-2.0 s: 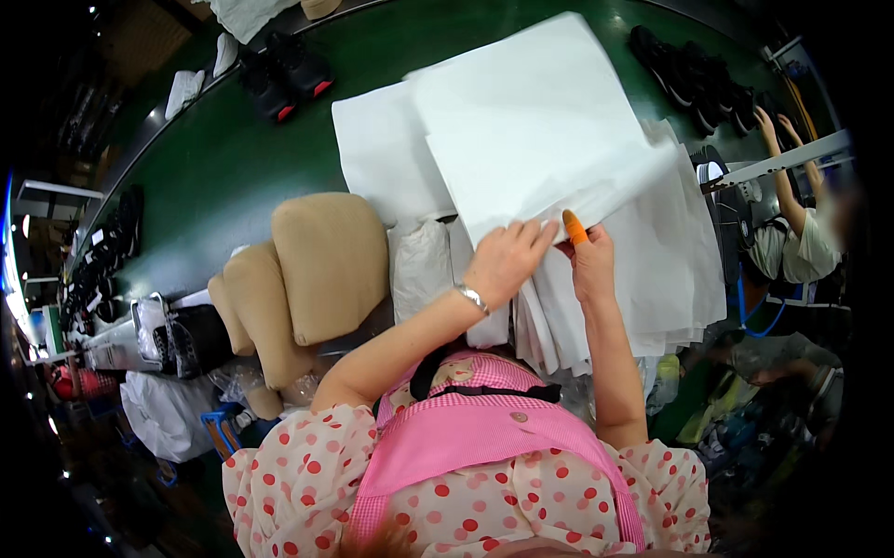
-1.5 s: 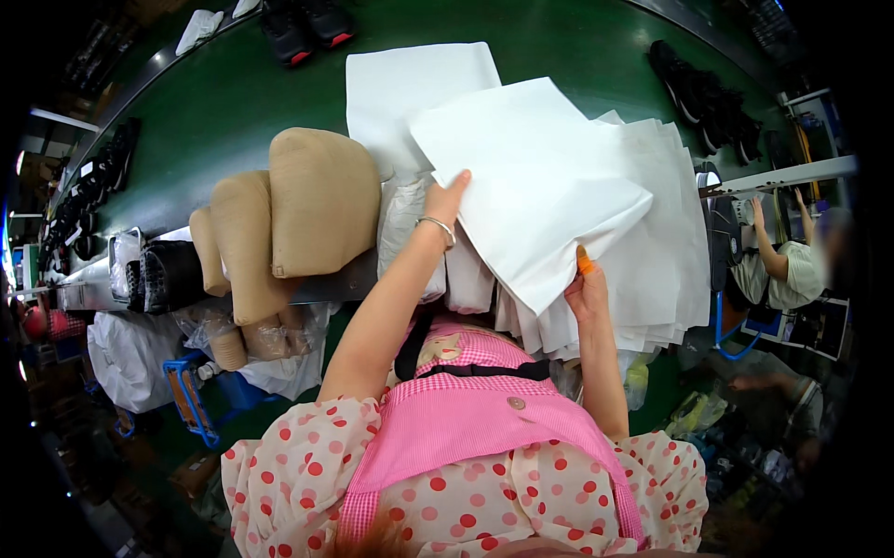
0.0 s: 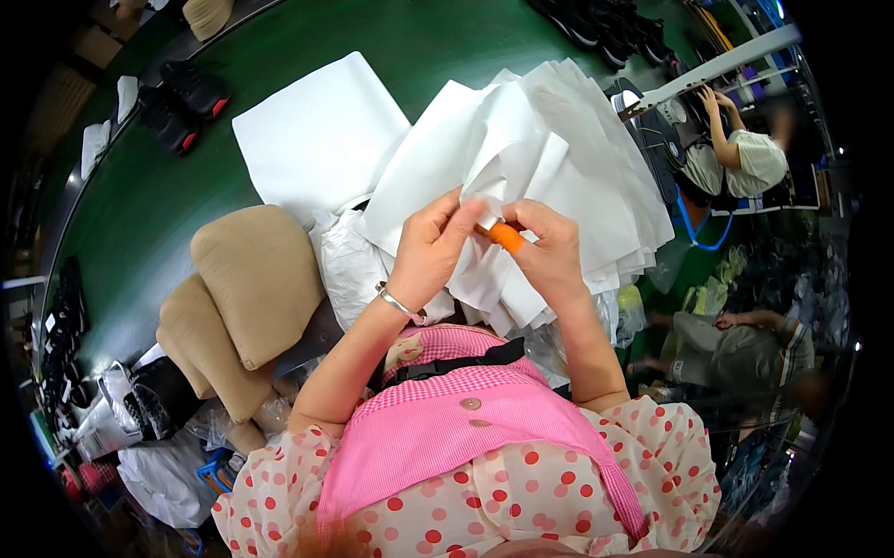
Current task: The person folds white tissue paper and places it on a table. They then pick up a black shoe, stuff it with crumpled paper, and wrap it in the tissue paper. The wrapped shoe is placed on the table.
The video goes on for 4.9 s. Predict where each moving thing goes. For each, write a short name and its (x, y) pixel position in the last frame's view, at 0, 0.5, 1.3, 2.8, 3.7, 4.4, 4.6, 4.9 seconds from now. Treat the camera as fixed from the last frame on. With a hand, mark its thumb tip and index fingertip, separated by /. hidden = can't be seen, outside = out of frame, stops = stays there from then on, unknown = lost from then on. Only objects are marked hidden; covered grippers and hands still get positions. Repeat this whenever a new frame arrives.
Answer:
white tissue paper sheet: (503, 153) (492, 150) (499, 186) (475, 216) (539, 192) (641, 127) (735, 164) (597, 176)
left hand: (482, 207)/(485, 196) (489, 232)/(485, 193) (400, 163)/(420, 165) (498, 249)/(503, 237) (431, 234)/(431, 241) (731, 215)/(728, 199) (745, 262)/(766, 245) (526, 176)/(536, 171)
right hand: (495, 228)/(502, 221) (526, 216)/(523, 200) (591, 215)/(585, 205) (497, 275)/(494, 242) (643, 195)/(640, 186) (715, 261)/(733, 232) (754, 403)/(772, 325) (606, 244)/(617, 212)

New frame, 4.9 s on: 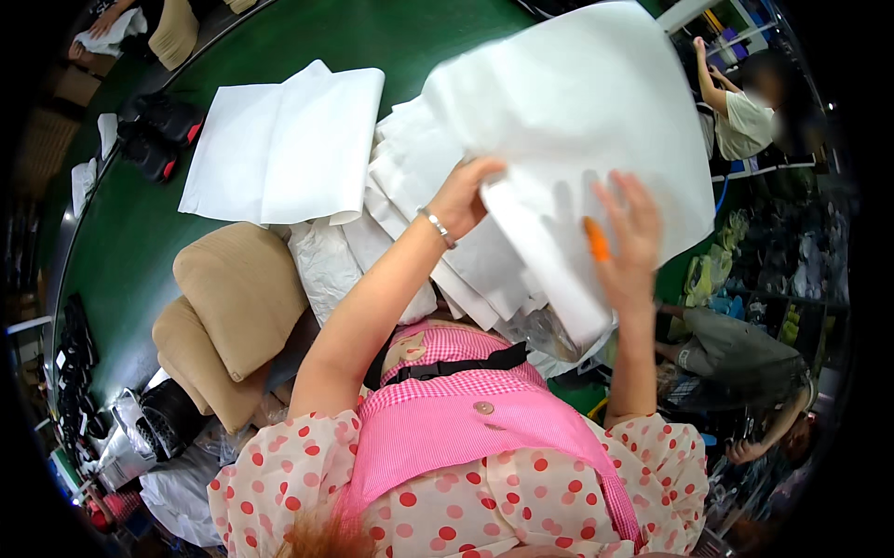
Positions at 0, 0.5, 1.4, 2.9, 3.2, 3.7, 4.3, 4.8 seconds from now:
white tissue paper sheet: (580, 153) (503, 179) (493, 179) hidden hidden hidden hidden hidden
white tissue paper sheet: (324, 146) (324, 146) (277, 135) (498, 196) (480, 196) (487, 202) (575, 185) (515, 196)
left hand: (502, 161)/(513, 155) (456, 198)/(450, 214) (347, 144)/(349, 122) (410, 206)/(396, 208) (385, 188)/(391, 201) (400, 202)/(398, 199) (476, 244)/(474, 244) (491, 292)/(490, 297)
right hand: (595, 223)/(602, 188) (491, 215)/(498, 187) (471, 195)/(485, 150) (507, 291)/(491, 272) (470, 302)/(453, 277) (559, 253)/(560, 245) (693, 216)/(697, 201) (567, 122)/(564, 116)

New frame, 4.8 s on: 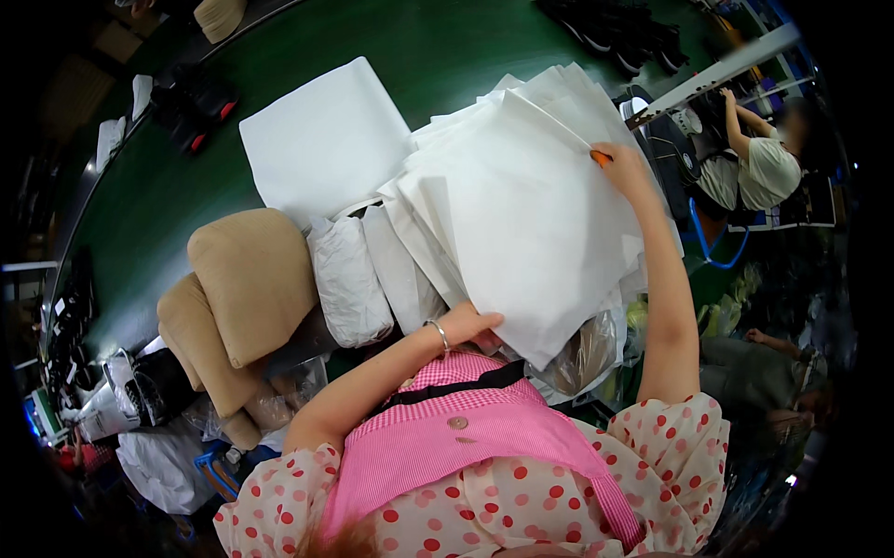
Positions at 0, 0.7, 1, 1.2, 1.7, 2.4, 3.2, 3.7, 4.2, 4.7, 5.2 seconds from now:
white tissue paper sheet: (538, 223) (510, 215) (524, 317) stops
folded stack of white tissue paper: (324, 139) (324, 139) (324, 139) (324, 139) (325, 140) (314, 103) (489, 167) (459, 145) (375, 167) (389, 169) (389, 155)
left hand: (501, 316)/(499, 320) (458, 254)/(463, 244) (366, 171)/(346, 143) (367, 182)/(345, 157) (309, 169)/(290, 164) (303, 69)/(295, 69) (537, 253)/(517, 203) (506, 264)/(459, 182) (476, 263)/(378, 186) (457, 268)/(375, 182) (416, 224)/(375, 146)
right hand: (598, 156)/(597, 149) (600, 168)/(602, 152) (544, 192)/(544, 166) (508, 215)/(507, 191) (511, 215)/(508, 190) (511, 212)/(508, 188) (553, 211)/(553, 189) (536, 173)/(545, 148) (464, 155)/(490, 119) (508, 141)/(497, 115) (479, 170)/(476, 125)

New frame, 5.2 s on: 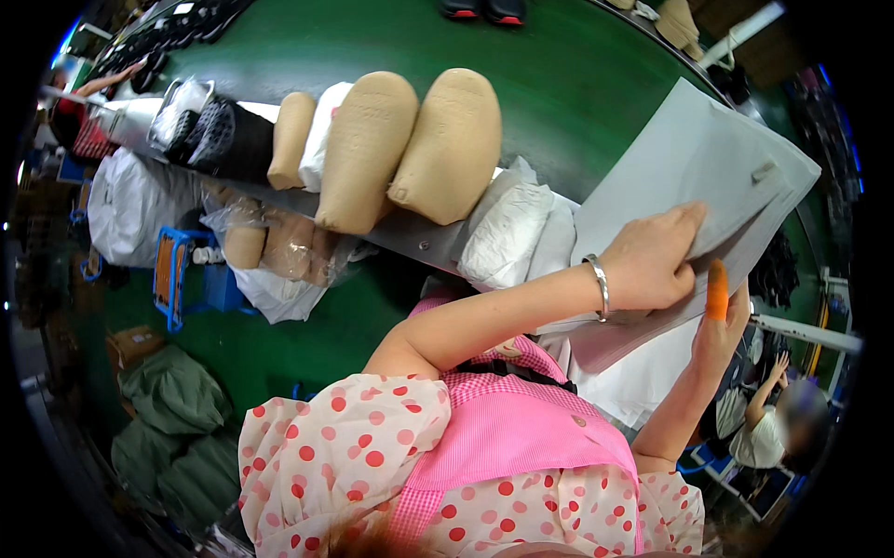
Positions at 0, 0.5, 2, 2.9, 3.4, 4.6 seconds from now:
folded stack of white tissue paper: (684, 209) (607, 141) (572, 544) (779, 218) (759, 394) (561, 425)
left hand: (682, 261)/(698, 203) outside (580, 553)/outside (750, 208)/(792, 252) (685, 401)/(737, 400) (595, 368)/(601, 359)
right hand: (722, 269)/(726, 245) (747, 218)/(738, 208) outside (749, 223)/(755, 192) (721, 399)/(722, 358) (533, 464)/(532, 461)

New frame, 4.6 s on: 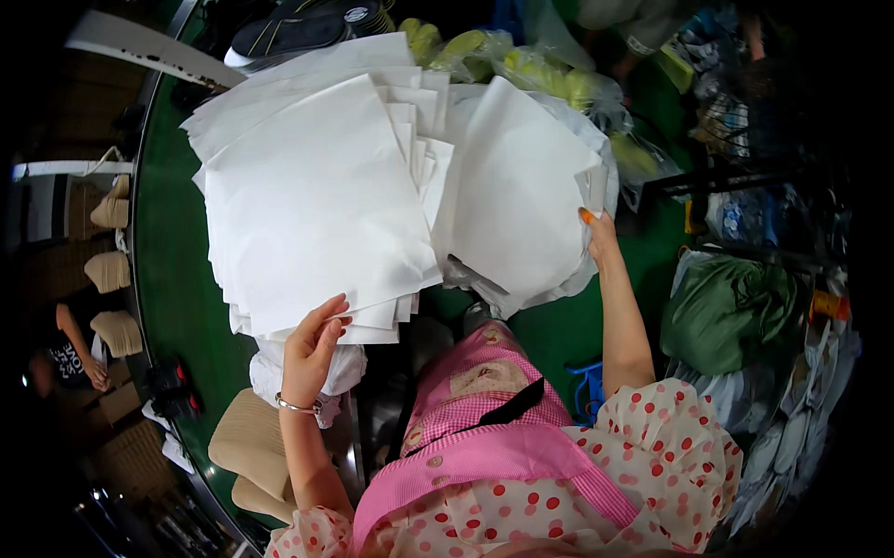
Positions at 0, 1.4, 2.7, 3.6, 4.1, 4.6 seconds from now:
left hand: (339, 321)/(339, 296) (539, 457)/(539, 451) (625, 466)/(627, 462) outside outside outside
right hand: (584, 207)/(585, 201) (411, 343)/(412, 343) (499, 542)/(499, 539) outside/(497, 557) outside outside

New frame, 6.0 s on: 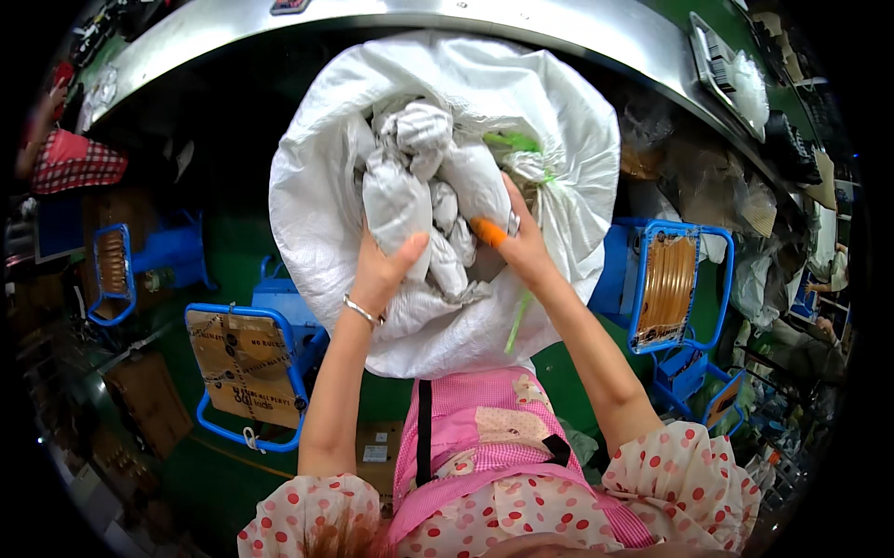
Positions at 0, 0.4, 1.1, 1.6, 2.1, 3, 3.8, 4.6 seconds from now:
bunch of crumpled paper shoe stuffing: (433, 195) (449, 246) (784, 469) (738, 461) (766, 426) (817, 325) (835, 222) (832, 151)
left hand: (422, 238)/(398, 202) (431, 325)/(401, 265) (651, 498)/(659, 372) (694, 454)/(706, 420) (752, 403)/(751, 377) (805, 336)/(806, 311) (830, 231)/(826, 212) (832, 156)/(824, 139)
right hand: (476, 224)/(495, 174) (513, 286)/(551, 196) (717, 506)/(790, 472) (702, 483)/(725, 476) (745, 444)/(756, 448) (799, 341)/(805, 341) (825, 237)/(828, 234) (828, 160)/(828, 156)

